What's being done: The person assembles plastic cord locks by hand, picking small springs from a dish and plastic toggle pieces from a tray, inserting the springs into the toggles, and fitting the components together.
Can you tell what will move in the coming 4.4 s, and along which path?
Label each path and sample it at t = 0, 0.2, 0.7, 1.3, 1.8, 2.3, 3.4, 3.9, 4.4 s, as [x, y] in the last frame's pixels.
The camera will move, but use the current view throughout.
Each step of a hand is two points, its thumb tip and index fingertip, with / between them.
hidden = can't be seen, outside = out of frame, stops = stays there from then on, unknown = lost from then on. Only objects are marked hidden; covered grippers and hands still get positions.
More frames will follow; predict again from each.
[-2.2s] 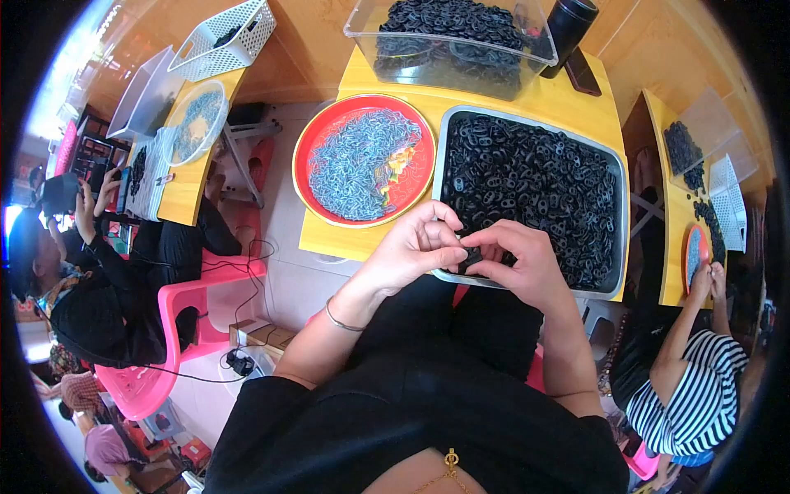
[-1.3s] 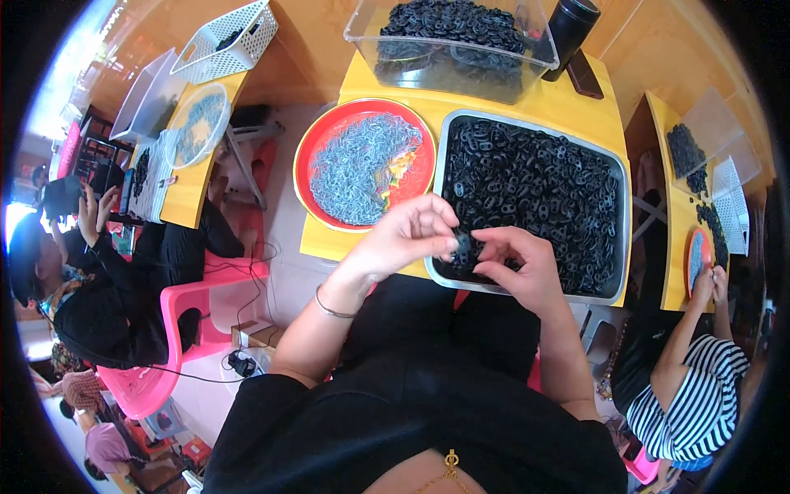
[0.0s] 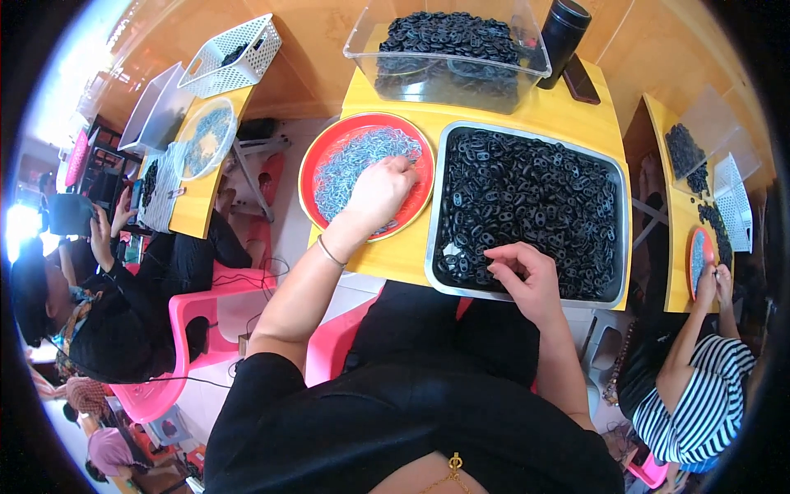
small metal spring: hidden hidden [431, 189] [444, 216] [453, 227] [471, 245] stops
black plastic toggle insert: hidden hidden hidden hidden [457, 239] [477, 247] stops
left hand: [411, 182]/[416, 176] [414, 184]/[413, 181] [429, 193]/[424, 188] [441, 218]/[440, 208] [449, 228]/[455, 217] [464, 245]/[467, 224] [467, 249]/[467, 237] [470, 251]/[470, 247] [468, 249]/[466, 246]
right hand: [499, 264]/[494, 251] [497, 263]/[493, 250] [483, 255]/[481, 246] [452, 257]/[457, 247] [467, 243]/[467, 235] [485, 249]/[483, 235] [491, 250]/[489, 239] [484, 254]/[484, 243] [484, 253]/[487, 240]

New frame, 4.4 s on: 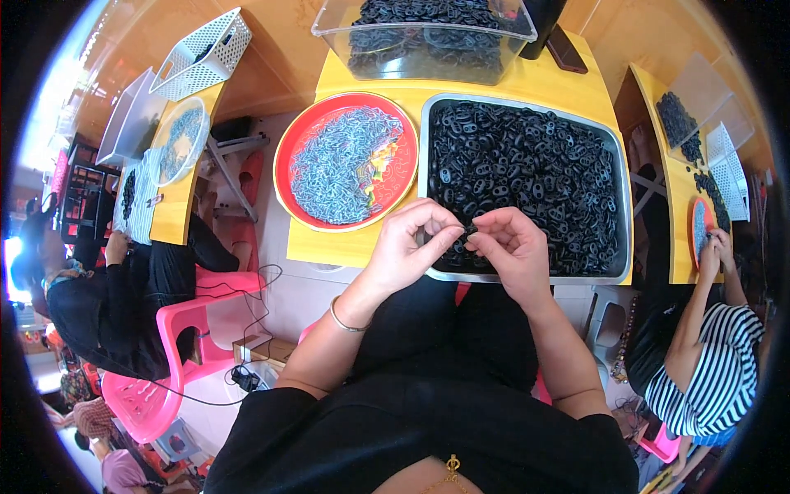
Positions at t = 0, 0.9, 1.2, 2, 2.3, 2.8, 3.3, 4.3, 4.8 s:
small metal spring: [465, 230] [465, 231] [464, 229] [464, 230] [463, 231] [466, 233] [485, 213] [488, 216] [473, 227]
black plastic toggle insert: [473, 230] [471, 231] [472, 229] [469, 230] [470, 230] [469, 233] [492, 213] [496, 216] [480, 227]
left hand: [460, 229]/[458, 227] [460, 231]/[458, 228] [459, 229]/[457, 227] [458, 231]/[458, 227] [459, 233]/[459, 224] [460, 234]/[456, 232] [457, 249]/[460, 236] [445, 233]/[452, 226] [453, 223]/[456, 207]
right hand: [479, 233]/[481, 218] [477, 234]/[476, 221] [478, 233]/[477, 219] [476, 235]/[475, 221] [477, 233]/[475, 219] [478, 236]/[477, 223] [502, 216]/[498, 204] [501, 217]/[499, 205] [487, 231]/[486, 213]

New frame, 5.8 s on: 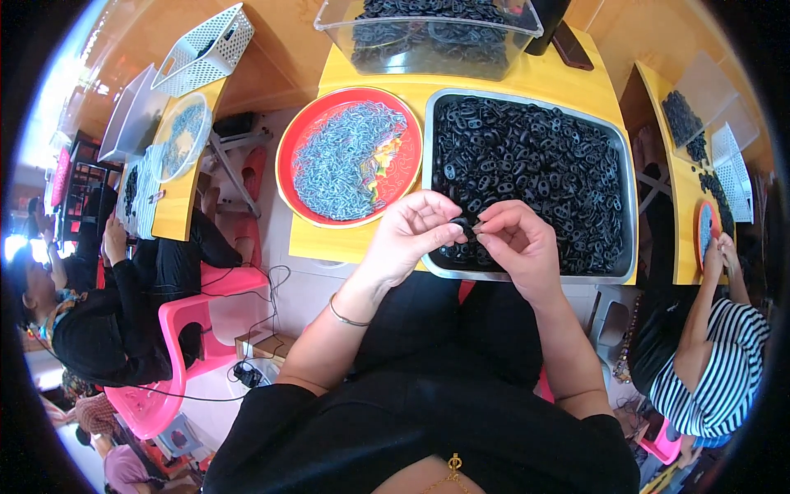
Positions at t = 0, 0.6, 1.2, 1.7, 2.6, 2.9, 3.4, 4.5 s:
black plastic toggle insert: [480, 227] [484, 229] [481, 225] [479, 227] [476, 230] [477, 251] [476, 250] hidden
black plastic toggle housing: [462, 227] [461, 223] [467, 221] [470, 227] [472, 235] [474, 254] [473, 251] hidden
left hand: [456, 227]/[457, 208] [456, 222]/[458, 206] [462, 230]/[466, 201] [464, 236]/[472, 210] [467, 234]/[470, 206] [470, 246]/[467, 213] [469, 246]/[461, 218] [388, 171]/[389, 164]
right hand: [487, 238]/[487, 223] [488, 236]/[489, 217] [488, 232]/[489, 212] [486, 233]/[488, 217] [483, 239]/[487, 214] [479, 268]/[476, 237] [473, 262]/[475, 236] [497, 177]/[485, 160]

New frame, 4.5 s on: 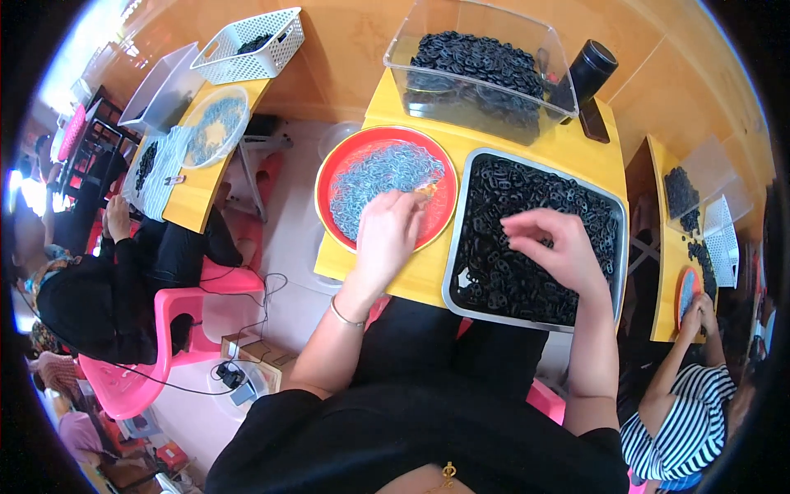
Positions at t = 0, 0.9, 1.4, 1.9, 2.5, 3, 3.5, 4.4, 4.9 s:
small metal spring: hidden hidden [415, 209] [450, 235] [480, 259] [483, 263] stops
left hand: [424, 212]/[426, 206] [418, 200]/[417, 201] [417, 209]/[413, 207] [449, 236]/[453, 230] [474, 259]/[475, 242] [478, 261]/[479, 245] [480, 265]/[482, 243] [483, 264]/[483, 262] [485, 262]/[483, 257]
right hand: [522, 236]/[514, 221] [513, 280]/[509, 264] [478, 273]/[478, 270] [480, 272]/[483, 269] [494, 264]/[495, 252] [496, 267]/[496, 255] [494, 270]/[493, 258] [495, 270]/[494, 257] [501, 267]/[502, 260]

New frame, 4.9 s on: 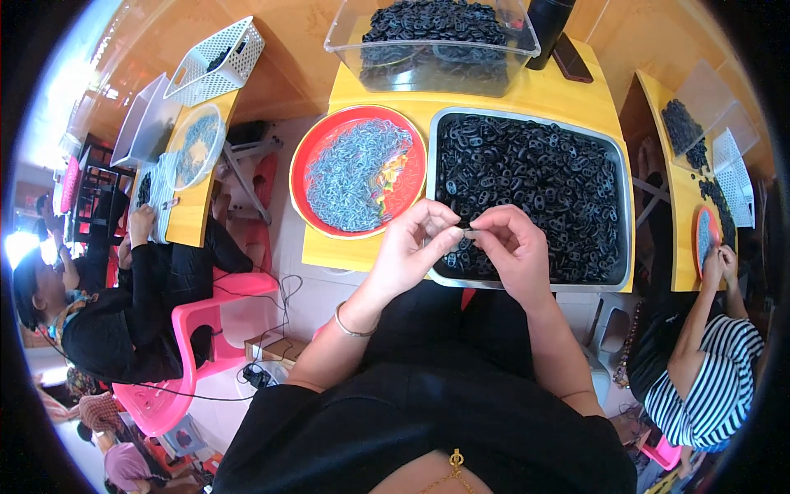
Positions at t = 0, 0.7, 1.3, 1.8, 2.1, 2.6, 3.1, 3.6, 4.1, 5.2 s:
small metal spring: [464, 230] [470, 235] [488, 229] [495, 229] [494, 231] [483, 236] hidden hidden hidden hidden
black plastic toggle insert: [469, 227] [479, 234] [494, 230] [501, 229] [500, 230] [489, 236] [487, 235] [482, 239] [476, 241] [475, 242]
black plastic toggle housing: hidden hidden hidden hidden hidden [465, 226] [472, 231] [471, 236] [470, 241] [470, 242]
left hand: [461, 228]/[458, 223] [459, 235]/[462, 227] [448, 227]/[455, 220] [451, 254]/[458, 242] [456, 254]/[458, 245] [462, 227]/[462, 214] [462, 231]/[463, 216] unknown
right hand: [481, 231]/[480, 223] [485, 239]/[492, 232] [494, 237]/[503, 223] [501, 235]/[504, 220] [499, 236]/[502, 220] [495, 240]/[492, 224] [492, 240]/[496, 225] [487, 243]/[492, 232] [484, 245]/[487, 234] [480, 246]/[486, 238]

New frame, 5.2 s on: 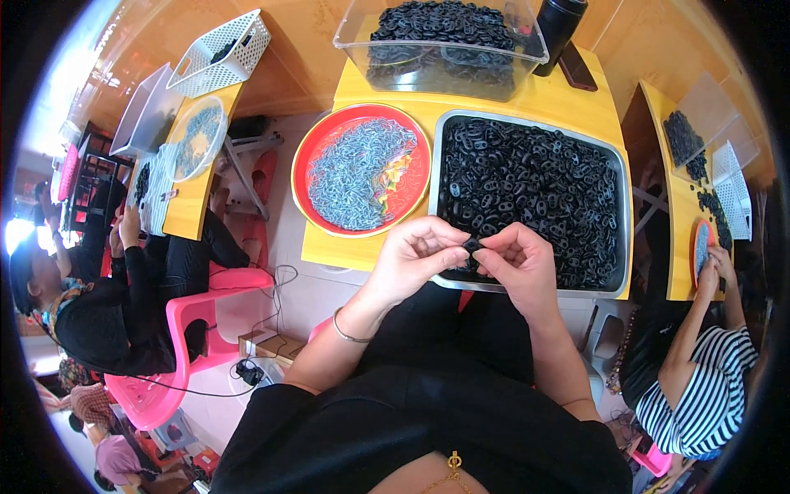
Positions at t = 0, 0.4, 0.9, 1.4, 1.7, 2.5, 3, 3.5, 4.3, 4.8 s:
black plastic toggle insert: [476, 246] [472, 252] [472, 266] [476, 162] [499, 68] [514, 122] [536, 237] [537, 237] hidden hidden
black plastic toggle housing: [472, 246] [470, 254] [469, 267] [474, 162] [496, 68] [511, 122] [533, 237] [535, 236] hidden hidden
left hand: [463, 251]/[466, 236] [465, 252]/[467, 236] [465, 263]/[460, 236] [474, 158]/[468, 146] [491, 68]/[491, 59] [510, 105]/[515, 104] [540, 224]/[545, 220] [538, 215]/[540, 213] [402, 170]/[402, 166] [399, 169]/[403, 164]
right hand: [482, 250]/[487, 242] [476, 264]/[474, 234] [470, 280]/[472, 257] [496, 249]/[497, 219] [505, 249]/[506, 228] [515, 251]/[513, 234] [521, 252]/[543, 218] [525, 252]/[544, 228] [523, 246]/[522, 239] [516, 245]/[515, 236]

